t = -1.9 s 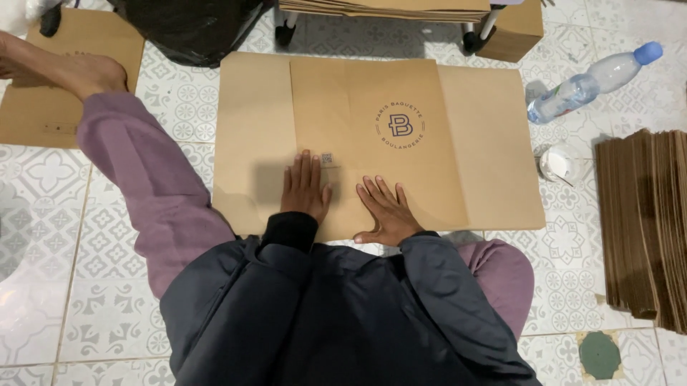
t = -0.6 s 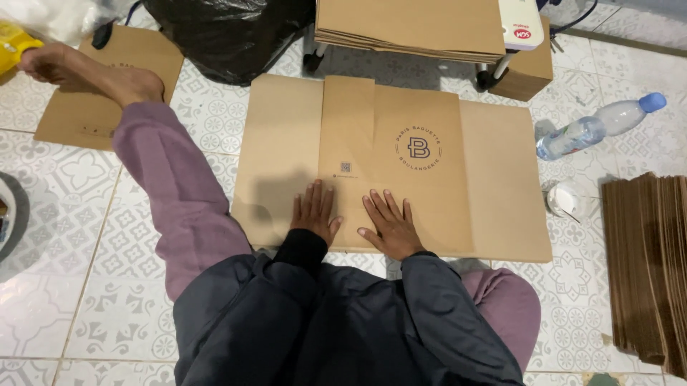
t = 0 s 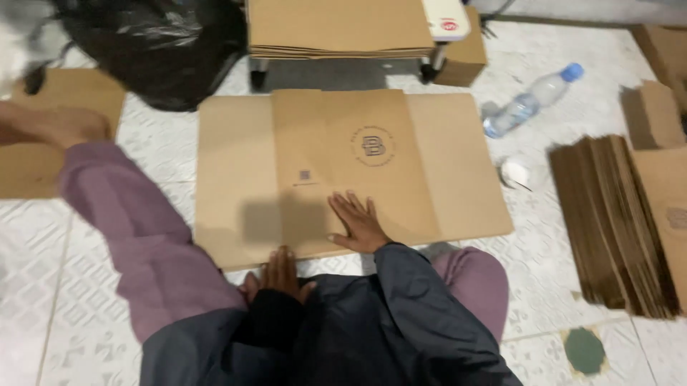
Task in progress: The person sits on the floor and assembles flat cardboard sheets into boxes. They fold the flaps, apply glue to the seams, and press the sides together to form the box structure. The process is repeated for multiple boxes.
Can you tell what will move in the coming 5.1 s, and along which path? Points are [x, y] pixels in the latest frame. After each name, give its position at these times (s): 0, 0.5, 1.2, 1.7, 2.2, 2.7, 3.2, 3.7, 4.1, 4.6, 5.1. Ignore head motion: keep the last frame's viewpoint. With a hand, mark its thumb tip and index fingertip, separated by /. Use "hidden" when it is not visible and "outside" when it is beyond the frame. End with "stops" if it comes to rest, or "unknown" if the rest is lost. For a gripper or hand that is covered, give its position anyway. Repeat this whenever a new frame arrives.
brown paper bag sheet with logo: [352, 169] [367, 171] [362, 166] [348, 166] [333, 157] [318, 154] [316, 156] [313, 152] [314, 150] [313, 151] [317, 155]
thin glue brush: [522, 186] [547, 189] [531, 180] [543, 178] [364, 116] [322, 91] [317, 108] [317, 120] [321, 90] [326, 88] [315, 99]
left hand: [312, 287]/[290, 252] [315, 263]/[304, 241] [336, 197]/[310, 159] [270, 187]/[267, 171] [280, 178]/[276, 167] [278, 175]/[276, 163] stops
right hand: [330, 238]/[330, 197] [543, 194]/[549, 184] [540, 183]/[541, 184] [561, 187]/[560, 186] [387, 121]/[385, 121] [349, 90]/[348, 92] [343, 105]/[341, 107] [344, 118]/[342, 119] [345, 88]/[345, 91] [347, 88]/[348, 88] [340, 99]/[341, 97]

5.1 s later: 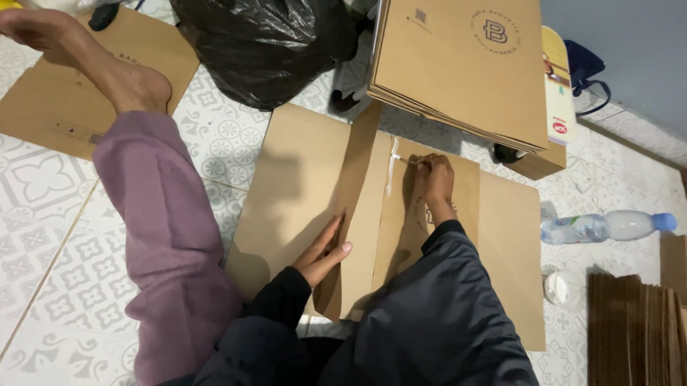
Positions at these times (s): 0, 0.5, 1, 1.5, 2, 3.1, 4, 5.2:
brown paper bag sheet with logo: [395, 227] [396, 237] [398, 241] [396, 237] [400, 239] [402, 248] stops
thin glue brush: [408, 161] [401, 206] [397, 241] [405, 191] [402, 238] [392, 280] [392, 277] [385, 334]
right hand: [424, 162]/[425, 161] [418, 216]/[413, 208] [416, 246]/[413, 242] [421, 196]/[420, 193] [415, 243]/[408, 238] [407, 292]/[404, 287] [405, 294]/[403, 287] [396, 353]/[391, 345]

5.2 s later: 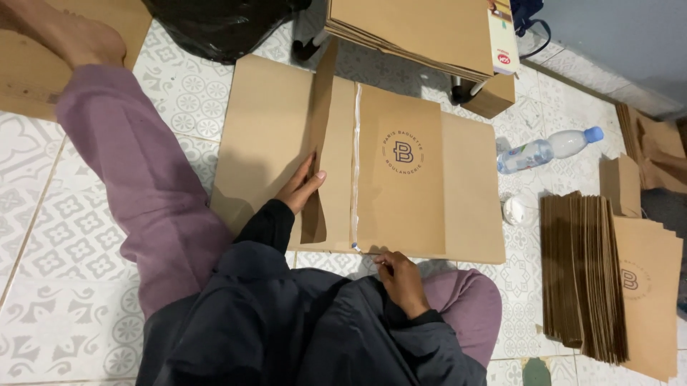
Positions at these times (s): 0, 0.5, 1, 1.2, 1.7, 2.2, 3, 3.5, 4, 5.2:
brown paper bag sheet with logo: [376, 166] [376, 166] [382, 169] [379, 166] [383, 171] [387, 170] [385, 162] [382, 162] [383, 154] [385, 165]
thin glue brush: [368, 253] [365, 250] [483, 219] [525, 215] [521, 218] stops
left hand: [330, 168]/[316, 152] [330, 168]/[316, 152] [337, 187]/[323, 163] [337, 207]/[330, 177] [337, 213]/[330, 181] [331, 208]/[332, 179] [348, 140]/[339, 116] [344, 127]/[336, 106] [339, 113]/[328, 91] [340, 193]/[325, 165]
right hand: [380, 267]/[375, 262] [379, 259]/[375, 255] [479, 237]/[482, 228] [523, 226]/[527, 224] [522, 201]/[534, 196] [338, 204]/[346, 178] [329, 201]/[341, 174] [327, 209]/[339, 175] [345, 105]/[357, 85] [344, 151]/[352, 131]

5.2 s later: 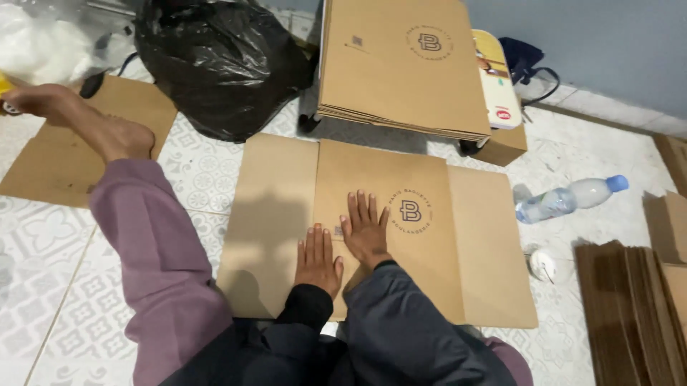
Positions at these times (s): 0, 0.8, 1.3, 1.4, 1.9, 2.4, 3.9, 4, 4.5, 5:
brown paper bag sheet with logo: [384, 227] [388, 231] [384, 240] [384, 238] [386, 237] [386, 234] [442, 177] [435, 155] [423, 97] [413, 47]
left hand: [341, 258]/[326, 231] [345, 283]/[327, 253] [342, 289]/[329, 259] [343, 293]/[329, 262] [346, 302]/[329, 269] [343, 302]/[328, 269] [339, 256]/[325, 217] [342, 214]/[323, 174] [340, 159]/[328, 131] [338, 103]/[331, 83]
right hand: [343, 217]/[351, 196] [345, 208]/[357, 184] [347, 280]/[355, 254] [346, 280]/[354, 253] [358, 294]/[363, 265] [438, 282]/[462, 274] [540, 284]/[547, 248] [527, 250]/[532, 221] [497, 192]/[512, 178] [488, 132]/[504, 127]

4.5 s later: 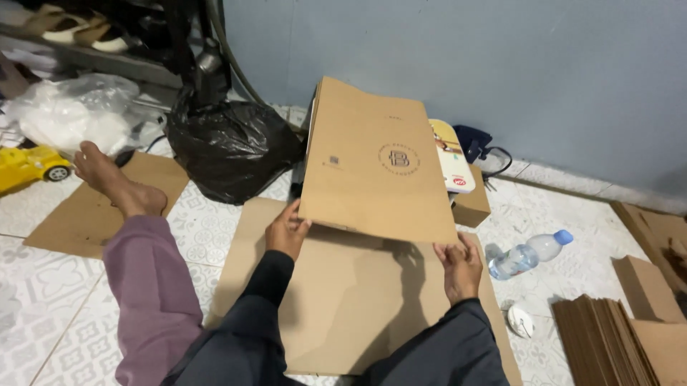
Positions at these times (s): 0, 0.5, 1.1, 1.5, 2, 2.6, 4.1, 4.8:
brown paper bag sheet with logo: [376, 172] [369, 137] stops
left hand: [309, 224]/[299, 202] [308, 179]/[302, 165] [295, 282]/[291, 256] [264, 363]/[261, 331] [298, 323]/[294, 303] [333, 178]/[324, 186] [284, 367]/[277, 324] [289, 364]/[279, 325]
right hand: [449, 247]/[461, 233] [441, 197]/[455, 192] [448, 275]/[457, 268] [476, 351]/[484, 347] [363, 257]/[354, 255] [345, 184]/[342, 194] [491, 361]/[499, 366] [520, 370]/[522, 358]

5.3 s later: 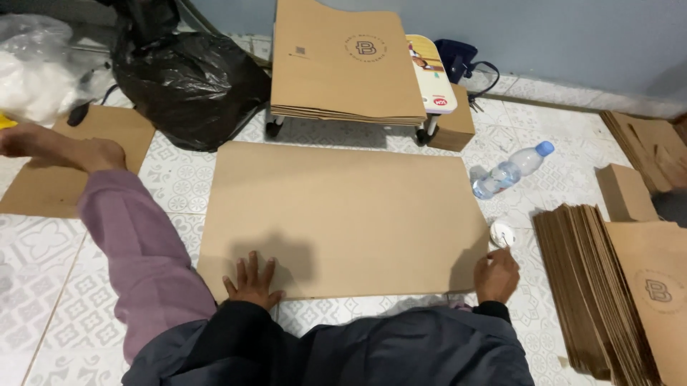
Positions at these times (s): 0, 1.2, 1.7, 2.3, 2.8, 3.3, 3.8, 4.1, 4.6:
brown paper bag sheet with logo: [346, 220] [327, 219] stops
left hand: [283, 293]/[269, 258] [316, 233]/[303, 219] [316, 235]/[304, 215] [315, 230]/[304, 206] [332, 180]/[321, 159] [332, 172]/[322, 156] [328, 164]/[318, 153] stops
right hand: [487, 262]/[489, 260] [363, 193]/[378, 175] [358, 199]/[372, 181] [359, 199]/[372, 182] [359, 204]/[369, 182] [365, 163]/[375, 152] stops

